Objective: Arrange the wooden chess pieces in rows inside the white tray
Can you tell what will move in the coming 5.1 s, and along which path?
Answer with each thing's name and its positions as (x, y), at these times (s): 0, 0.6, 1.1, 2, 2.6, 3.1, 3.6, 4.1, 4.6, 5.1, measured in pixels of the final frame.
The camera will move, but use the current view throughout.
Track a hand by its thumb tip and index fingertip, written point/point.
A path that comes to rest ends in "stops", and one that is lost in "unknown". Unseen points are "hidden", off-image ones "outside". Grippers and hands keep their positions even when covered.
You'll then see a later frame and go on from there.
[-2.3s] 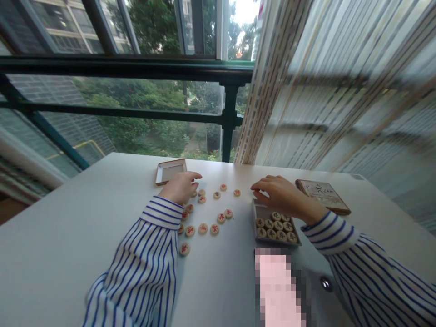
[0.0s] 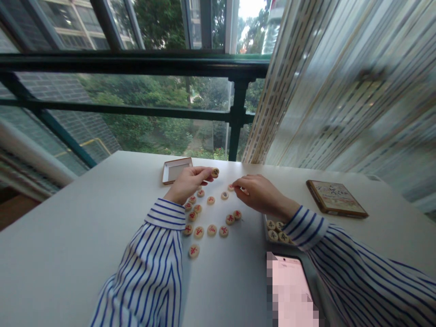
round wooden chess piece with black character: (215, 173) (229, 181) (242, 186) (291, 198) (298, 202) (295, 204) (293, 196) (295, 195) (295, 198) (295, 200)
left hand: (214, 169)/(217, 174) (229, 176)/(230, 182) (242, 182)/(241, 185) (289, 194)/(285, 192) (297, 196)/(291, 198) (296, 199)/(290, 200) (293, 191)/(286, 190) (292, 191)/(286, 189) (293, 191)/(288, 193) (294, 195)/(289, 194)
right hand: (237, 189)/(232, 189) (233, 179)/(229, 180) (245, 184)/(242, 186) (293, 196)/(287, 194) (301, 200)/(295, 198) (299, 202)/(291, 201) (301, 198)/(293, 192) (299, 197)/(291, 191) stops

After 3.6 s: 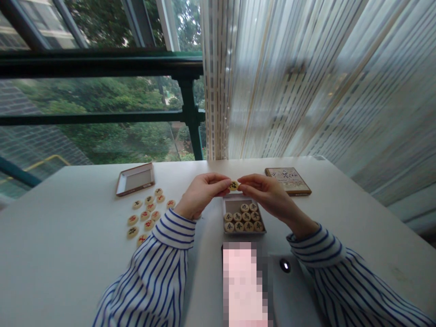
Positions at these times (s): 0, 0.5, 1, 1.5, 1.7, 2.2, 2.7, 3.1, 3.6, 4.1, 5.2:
round wooden chess piece with black character: (234, 186) (235, 185) (236, 188) (236, 190) (236, 188) (235, 188) (235, 189) (235, 193) (236, 197) (238, 200) (235, 205)
left hand: (234, 182)/(232, 182) (235, 182)/(233, 181) (235, 182)/(235, 184) (236, 186)/(235, 185) (235, 186)/(236, 184) (236, 185)/(236, 184) (235, 184)/(234, 185) (236, 189)/(235, 190) (225, 190)/(226, 191) (223, 194)/(224, 194) (220, 194)/(220, 193)
right hand: (241, 188)/(237, 182) (240, 187)/(236, 182) (240, 188)/(234, 184) (240, 188)/(235, 184) (240, 187)/(236, 183) (240, 187)/(236, 184) (239, 195)/(234, 184) (237, 198)/(231, 188) (239, 202)/(233, 192) (240, 204)/(234, 199) (236, 209)/(236, 209)

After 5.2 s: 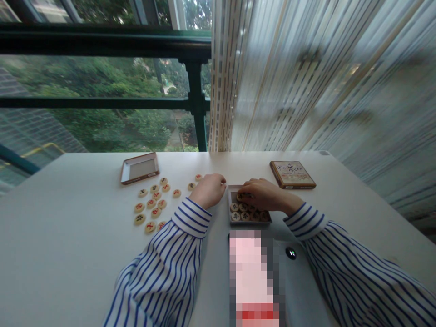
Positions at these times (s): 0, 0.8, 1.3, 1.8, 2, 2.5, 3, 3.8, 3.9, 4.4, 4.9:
left hand: (226, 185)/(226, 184) (225, 185)/(225, 183) (226, 185)/(225, 183) (226, 184)/(225, 184) (226, 184)/(225, 183) (226, 185)/(225, 183) (225, 185)/(225, 182) (224, 190)/(225, 188) (224, 196)/(225, 192) (225, 217)/(226, 208) (228, 222)/(232, 213)
right hand: (242, 199)/(241, 199) (243, 199)/(240, 200) (245, 200)/(240, 200) (245, 200)/(240, 201) (245, 201)/(240, 200) (245, 201)/(240, 200) (247, 197)/(240, 194) (273, 199)/(267, 194) (272, 200)/(266, 195) (269, 204)/(262, 198) (268, 205)/(262, 199)

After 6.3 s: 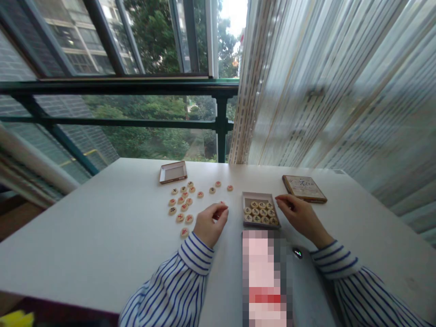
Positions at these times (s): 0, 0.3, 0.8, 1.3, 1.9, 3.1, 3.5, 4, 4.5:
round wooden chess piece with black character: (174, 192) (174, 192) (174, 192) (174, 192) (174, 191) (173, 187) (178, 186) (186, 184) (203, 187)
left hand: (227, 212)/(228, 209) (205, 207)/(205, 205) (177, 189)/(176, 187) (172, 183)/(171, 181) (175, 191)/(174, 186) (175, 187)/(174, 182) (177, 185)/(177, 181) (187, 187)/(186, 181) (208, 190)/(207, 183)
right hand: (278, 202)/(275, 201) (263, 200)/(260, 201) (242, 185)/(240, 187) (215, 175)/(215, 179) (191, 183)/(192, 187) (195, 186)/(194, 189) (200, 182)/(199, 185) (213, 181)/(210, 184) (234, 182)/(230, 183)

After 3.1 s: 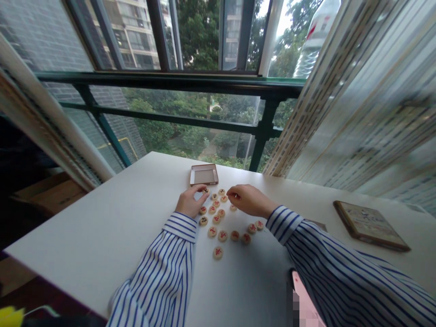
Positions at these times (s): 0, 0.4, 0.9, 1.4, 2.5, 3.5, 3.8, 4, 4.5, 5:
round wooden chess piece with black character: (206, 193) (214, 194) (225, 195) (246, 203) (286, 205) (297, 208) (297, 210) stops
left hand: (208, 193)/(207, 188) (214, 194)/(212, 188) (226, 199)/(225, 191) (251, 208)/(249, 198) (289, 211)/(287, 198) (302, 216)/(296, 203) (303, 218)/(297, 206) (303, 218)/(295, 206) (303, 212)/(295, 208) (300, 211)/(296, 207)
right hand: (232, 197)/(229, 201) (241, 196)/(237, 197) (261, 199)/(255, 200) (288, 205)/(279, 204) (309, 213)/(299, 210) (306, 212)/(299, 210) (304, 212)/(299, 211) (303, 213)/(298, 212) (303, 214)/(297, 213) (302, 216)/(294, 210)

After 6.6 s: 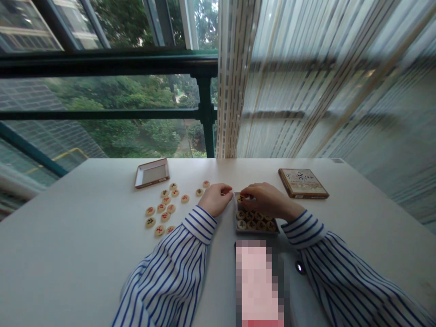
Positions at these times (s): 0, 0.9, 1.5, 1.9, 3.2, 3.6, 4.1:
round wooden chess piece with black character: (242, 198) (240, 202) (239, 203) (239, 203) (240, 205) stops
left hand: (233, 194)/(234, 191) (233, 203)/(235, 196) (233, 203)/(235, 196) (234, 203)/(235, 196) (234, 203)/(235, 196) (232, 201)/(233, 193) (225, 185)/(224, 178)
right hand: (242, 202)/(241, 199) (241, 206)/(243, 204) (243, 205)/(243, 204) (244, 205)/(244, 206) (245, 204)/(244, 205) (245, 191)/(244, 192) (244, 190)/(240, 187)

